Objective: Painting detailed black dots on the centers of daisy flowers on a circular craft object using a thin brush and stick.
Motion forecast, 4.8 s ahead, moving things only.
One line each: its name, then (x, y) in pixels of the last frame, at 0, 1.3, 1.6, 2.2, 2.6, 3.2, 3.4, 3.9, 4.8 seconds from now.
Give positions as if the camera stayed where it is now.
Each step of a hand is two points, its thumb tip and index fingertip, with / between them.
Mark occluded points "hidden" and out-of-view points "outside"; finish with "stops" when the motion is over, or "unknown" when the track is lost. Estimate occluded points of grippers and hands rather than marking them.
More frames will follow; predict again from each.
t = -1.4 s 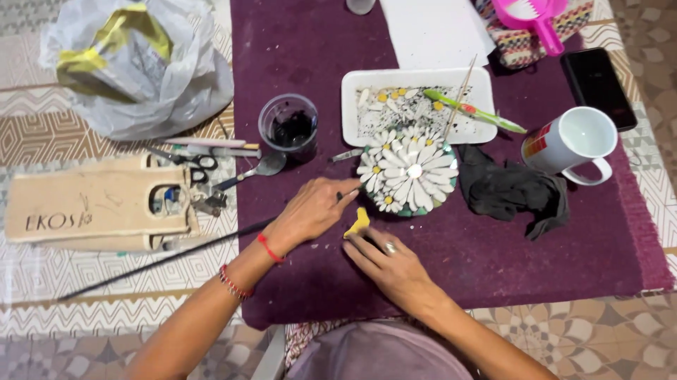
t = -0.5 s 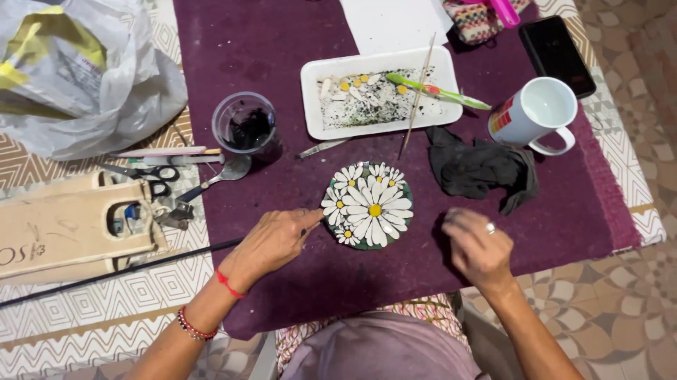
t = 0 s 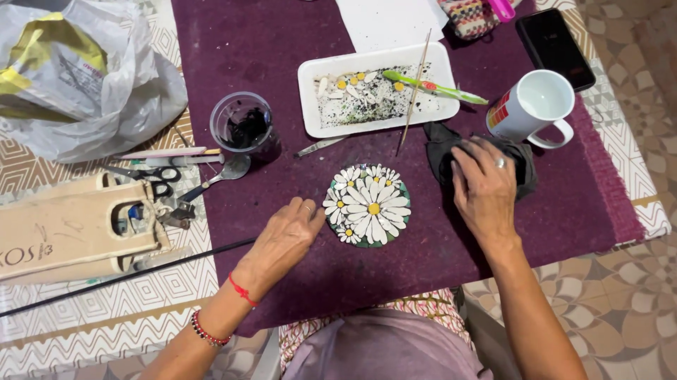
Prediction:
dark gray rag: (465, 160) (484, 186) (477, 195) (453, 187) (459, 209) (461, 230) (481, 217) (428, 199) (429, 181)
left hand: (311, 221)/(322, 217) (401, 172)/(473, 194) (462, 245)/(465, 236) (439, 190)/(468, 182) (441, 235)/(445, 226) (439, 237)/(458, 202) (466, 249)/(477, 234) (390, 231)/(334, 165) (393, 229)/(343, 171)
right hand: (455, 160)/(453, 149) (432, 214)/(422, 188) (462, 196)/(444, 206) (450, 228)/(434, 201) (447, 249)/(451, 221) (497, 229)/(493, 230) (524, 191)/(519, 192) (406, 170)/(394, 172) (410, 174)/(387, 169)

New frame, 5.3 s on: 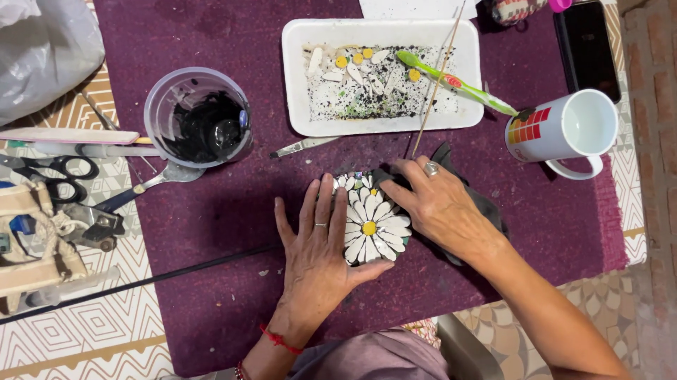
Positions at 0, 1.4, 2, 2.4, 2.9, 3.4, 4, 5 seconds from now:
dark gray rag: (450, 206) (448, 205) (435, 200) (436, 200) (444, 198) (439, 196) (457, 201) (473, 198)
thin wooden stick: (437, 83) (437, 83) (437, 83) (437, 83) (437, 83) (437, 83) (437, 83) (471, 96)
right hand: (409, 191)/(385, 180) (399, 188)/(384, 183) (411, 188)/(383, 186) (411, 190)/(383, 187) (400, 192)/(382, 182) (393, 185)/(373, 178) (462, 169)/(473, 155) (394, 150)/(398, 141)

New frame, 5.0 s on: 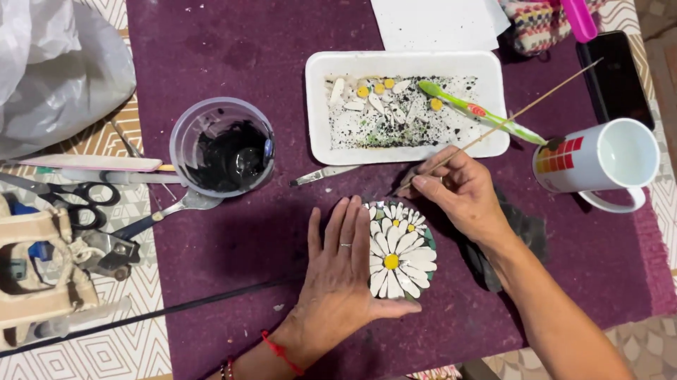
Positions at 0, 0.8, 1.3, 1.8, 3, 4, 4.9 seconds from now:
thin wooden stick: (498, 127) (482, 127) (481, 126) (485, 130) (486, 128) (504, 170) (504, 168)
right hand: (418, 181)/(423, 172) (412, 185)/(420, 183) (414, 184)/(421, 182) (413, 186)/(420, 181) (413, 185)/(420, 182) (400, 192)/(423, 198) (397, 194)/(421, 199)

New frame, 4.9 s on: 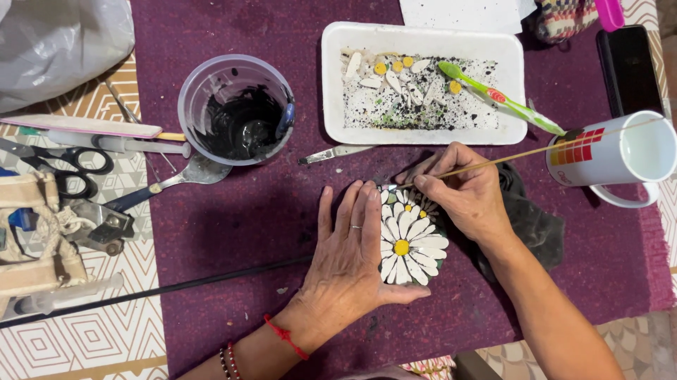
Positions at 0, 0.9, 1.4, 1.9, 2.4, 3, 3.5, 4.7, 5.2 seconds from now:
thin wooden stick: (529, 153) (528, 152) (528, 152) (528, 153) (530, 149) (527, 155) (523, 164) stops
right hand: (414, 177)/(439, 182) (415, 178)/(437, 182) (416, 177)/(436, 180) (415, 179)/(436, 180) (414, 183)/(433, 186) (414, 184)/(437, 185) (407, 191)/(426, 192) stops

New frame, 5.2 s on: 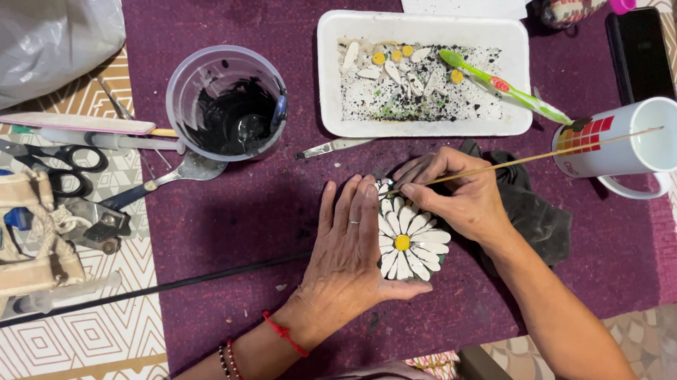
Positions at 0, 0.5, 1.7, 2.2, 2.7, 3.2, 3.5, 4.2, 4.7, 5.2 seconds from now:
thin wooden stick: (527, 159) (530, 158) (531, 158) (534, 158) (533, 158) (533, 159) (538, 158) (537, 196) (536, 197) (528, 201)
right hand: (405, 189)/(424, 190) (406, 187)/(428, 189) (408, 183)/(431, 184) (409, 180)/(432, 185) (410, 180)/(431, 187) (408, 181)/(431, 187) (414, 175)/(437, 182) (411, 188)/(445, 191) (410, 188)/(443, 192) (407, 192)/(436, 196)

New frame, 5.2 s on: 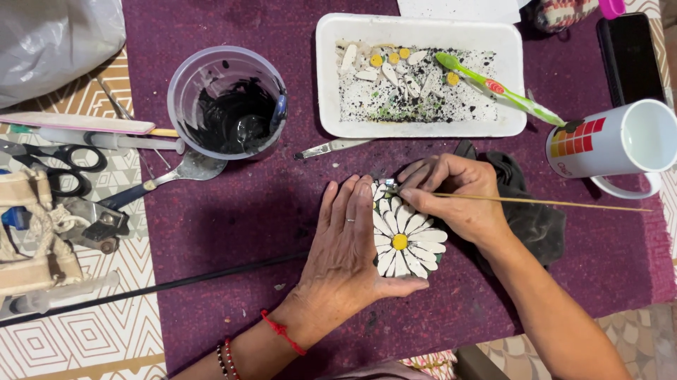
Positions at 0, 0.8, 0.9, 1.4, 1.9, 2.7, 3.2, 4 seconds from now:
thin wooden stick: (523, 201) (521, 217) (517, 220) (521, 221) (518, 221) (527, 224) (516, 220) (520, 224)

